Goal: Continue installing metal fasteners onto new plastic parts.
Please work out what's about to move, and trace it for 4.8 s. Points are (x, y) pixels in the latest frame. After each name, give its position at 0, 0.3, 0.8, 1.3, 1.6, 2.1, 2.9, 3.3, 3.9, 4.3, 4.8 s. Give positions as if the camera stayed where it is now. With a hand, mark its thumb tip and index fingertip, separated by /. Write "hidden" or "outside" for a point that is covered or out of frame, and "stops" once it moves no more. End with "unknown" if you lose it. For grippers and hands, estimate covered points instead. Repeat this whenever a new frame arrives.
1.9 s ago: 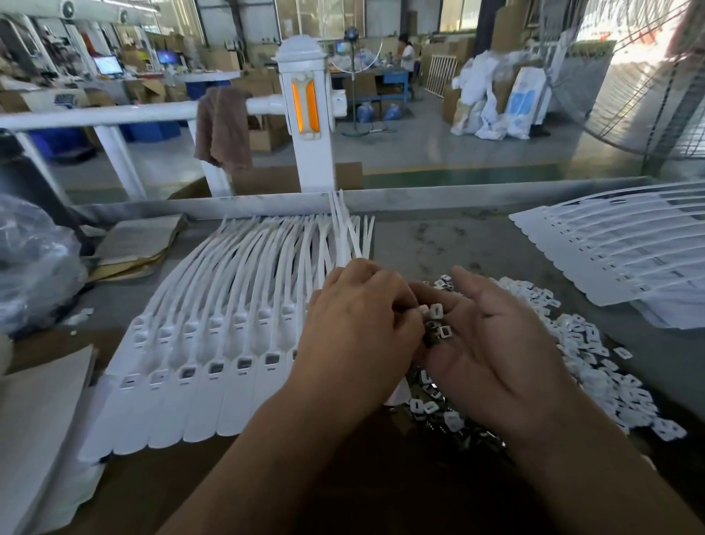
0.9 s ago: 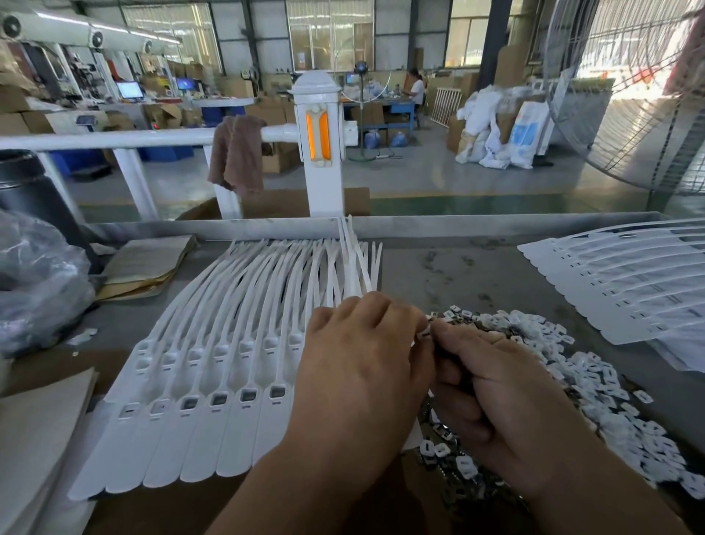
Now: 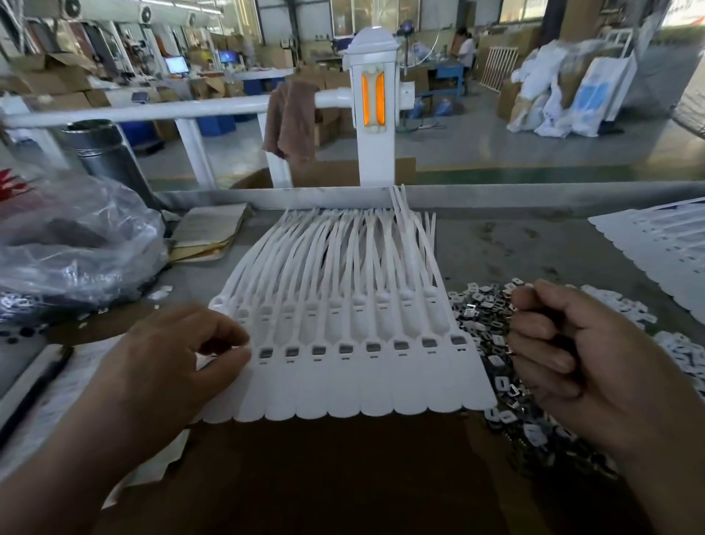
strip of white plastic seal ties: (334, 329) (334, 329) (334, 329) (333, 334) (333, 330) (335, 329) (360, 330) stops
handful of small square fasteners: hidden hidden hidden hidden hidden hidden (532, 321) (539, 331) (549, 332) hidden hidden
small metal fastener: (330, 339) (271, 354) (285, 353) (285, 353) (285, 353) (285, 353) (285, 353) (285, 353) (285, 353) (285, 353) hidden
left hand: (247, 359)/(247, 348) (264, 365)/(264, 359) (255, 379)/(267, 346) (268, 449)/(263, 359) (250, 440)/(260, 364) (266, 435)/(270, 366) (455, 318)/(441, 292) (522, 297)/(517, 287) (368, 295)/(368, 297) (273, 337)/(272, 340) (284, 346)/(287, 350)
right hand: (528, 285)/(514, 303) (532, 285)/(518, 300) (534, 284)/(519, 299) (532, 284)/(517, 298) (535, 285)/(522, 297) (543, 283)/(524, 291) (539, 270)/(493, 276) (568, 253)/(485, 277) (547, 273)/(515, 289) (552, 273)/(519, 299) (502, 294)/(472, 302)

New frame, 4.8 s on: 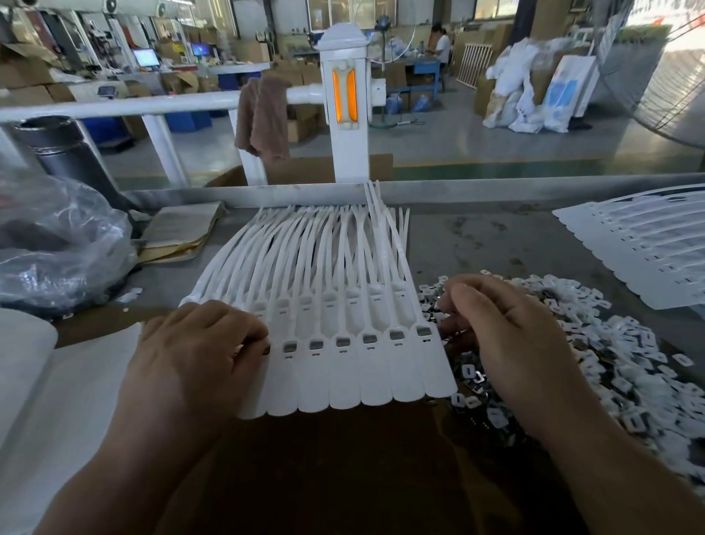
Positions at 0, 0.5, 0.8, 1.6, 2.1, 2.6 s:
left hand: (255, 344)/(258, 348) (239, 362)/(245, 338) (251, 359)/(257, 352) (262, 351)/(271, 341) (260, 348)/(262, 348) (254, 464)/(260, 366)
right hand: (462, 286)/(437, 295) (463, 284)/(437, 291) (468, 286)/(440, 298) (437, 306)/(427, 305) (435, 306)/(423, 306) (431, 316)/(419, 319)

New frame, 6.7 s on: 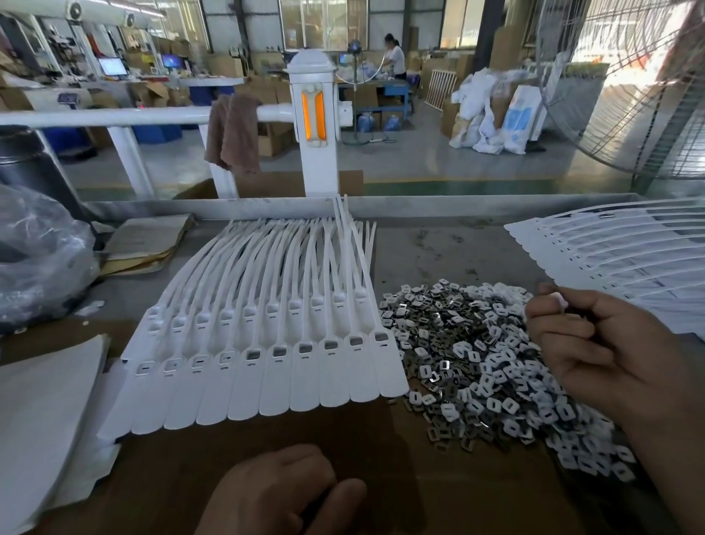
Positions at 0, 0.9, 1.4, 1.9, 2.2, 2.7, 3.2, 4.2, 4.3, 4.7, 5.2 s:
strip of white plastic seal ties: (270, 333) (270, 333) (270, 333) (270, 333) (270, 333) (270, 333) (267, 336) (267, 336) (268, 335) (279, 322) (279, 322)
handful of small square fasteners: hidden (455, 312) (485, 315) (466, 327) (469, 326) (469, 326) (465, 329) (467, 316) stops
left hand: (377, 490)/(324, 499) (451, 305)/(447, 315) (225, 317)/(231, 318) (248, 328)/(243, 347) (254, 334)/(243, 348) (257, 381)/(248, 344) (265, 429)/(259, 360) (256, 442)/(251, 367) (263, 432)/(256, 358) (362, 376)/(324, 307) (440, 321)/(440, 307)
right hand: (573, 297)/(555, 287) (484, 256)/(427, 261) (470, 276)/(475, 287) (447, 287)/(448, 299) (449, 284)/(451, 297) (450, 285)/(450, 297) (444, 289)/(444, 298) (469, 268)/(439, 273) (474, 263)/(435, 269) (484, 249)/(421, 267) (484, 250)/(421, 265)

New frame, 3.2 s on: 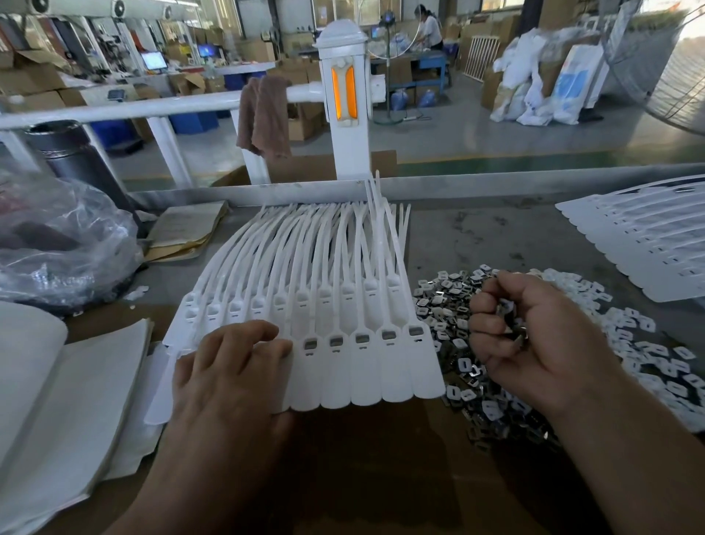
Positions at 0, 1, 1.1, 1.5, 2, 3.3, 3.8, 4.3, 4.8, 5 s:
strip of white plastic seal ties: (300, 324) (299, 324) (300, 324) (310, 313) stops
handful of small square fasteners: (512, 321) (515, 307) (515, 305) (508, 299) (510, 305) (505, 324) stops
small white square fastener: hidden hidden hidden hidden (483, 307) (311, 340) stops
left hand: (299, 417)/(292, 348) (290, 429)/(284, 355) (297, 420)/(289, 346) (398, 372)/(357, 296) (485, 313)/(484, 298) (309, 324)/(307, 329) (300, 339)/(302, 330) (312, 339)/(318, 333) (306, 327)/(316, 331) (312, 334)/(323, 331)
right hand: (488, 277)/(488, 287) (518, 254)/(482, 259) (525, 248)/(478, 255) (538, 232)/(462, 253) (538, 233)/(463, 251) (478, 287)/(469, 292) (475, 286)/(474, 292) (475, 285)/(474, 291) stops

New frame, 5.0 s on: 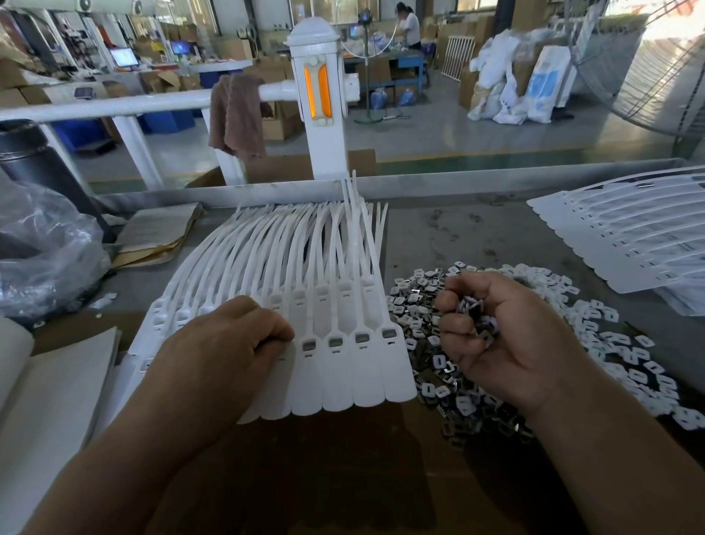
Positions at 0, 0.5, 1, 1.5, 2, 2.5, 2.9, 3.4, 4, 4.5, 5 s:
strip of white plastic seal ties: (277, 309) (277, 309) (274, 328) (276, 327) (248, 334) stops
handful of small square fasteners: (477, 317) (480, 315) (460, 329) (455, 330) (471, 317) (463, 304) (467, 310) (465, 321) stops
small white square fastener: hidden hidden hidden hidden hidden hidden (447, 289) (440, 287) (432, 283) (313, 325) (309, 345)
left hand: (285, 337)/(296, 333) (274, 374)/(282, 333) (265, 468)/(275, 363) (283, 437)/(284, 360) (319, 433)/(289, 336) (414, 315)/(398, 289) (446, 285)/(441, 277) (439, 276)/(435, 289) (430, 291)/(429, 286) (325, 330)/(320, 320) (302, 346)/(310, 341)
right hand: (451, 279)/(447, 286) (452, 277)/(448, 284) (431, 290)/(420, 302) (428, 292)/(419, 304) (467, 261)/(446, 275) (491, 239)/(423, 257) (489, 244)/(426, 261) (455, 263)/(419, 271) (427, 279)/(435, 303) (427, 280)/(414, 298) (433, 283)/(417, 296)

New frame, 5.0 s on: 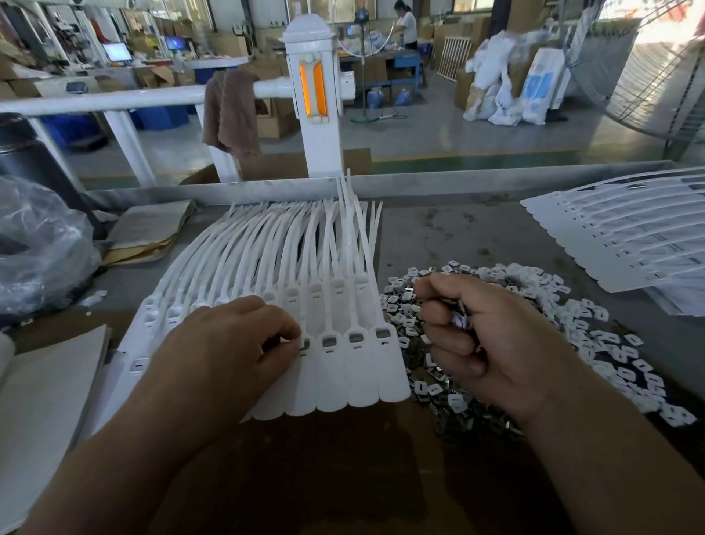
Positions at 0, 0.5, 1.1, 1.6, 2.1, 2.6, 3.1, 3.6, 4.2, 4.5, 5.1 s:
strip of white plastic seal ties: (270, 300) (270, 300) (270, 300) (269, 310) (269, 309) (244, 333) stops
handful of small square fasteners: (460, 319) (464, 317) (465, 317) (465, 317) (474, 311) (473, 312) (460, 308) (454, 317) stops
left hand: (295, 344)/(303, 338) (301, 349)/(309, 336) (312, 388)/(295, 361) (288, 463)/(285, 376) (318, 425)/(308, 346) (357, 437)/(320, 321) (428, 308)/(418, 284) (425, 282)/(425, 290) (421, 273)/(439, 279) (418, 270)/(433, 276) (425, 290)/(422, 279)
right hand: (426, 281)/(411, 294) (429, 280)/(413, 291) (430, 280)/(416, 292) (431, 279)/(419, 290) (449, 266)/(440, 278) (470, 252)/(439, 268) (486, 235)/(416, 263) (456, 258)/(403, 273) (421, 277)/(414, 289) (425, 284)/(416, 296) (420, 277)/(423, 310)

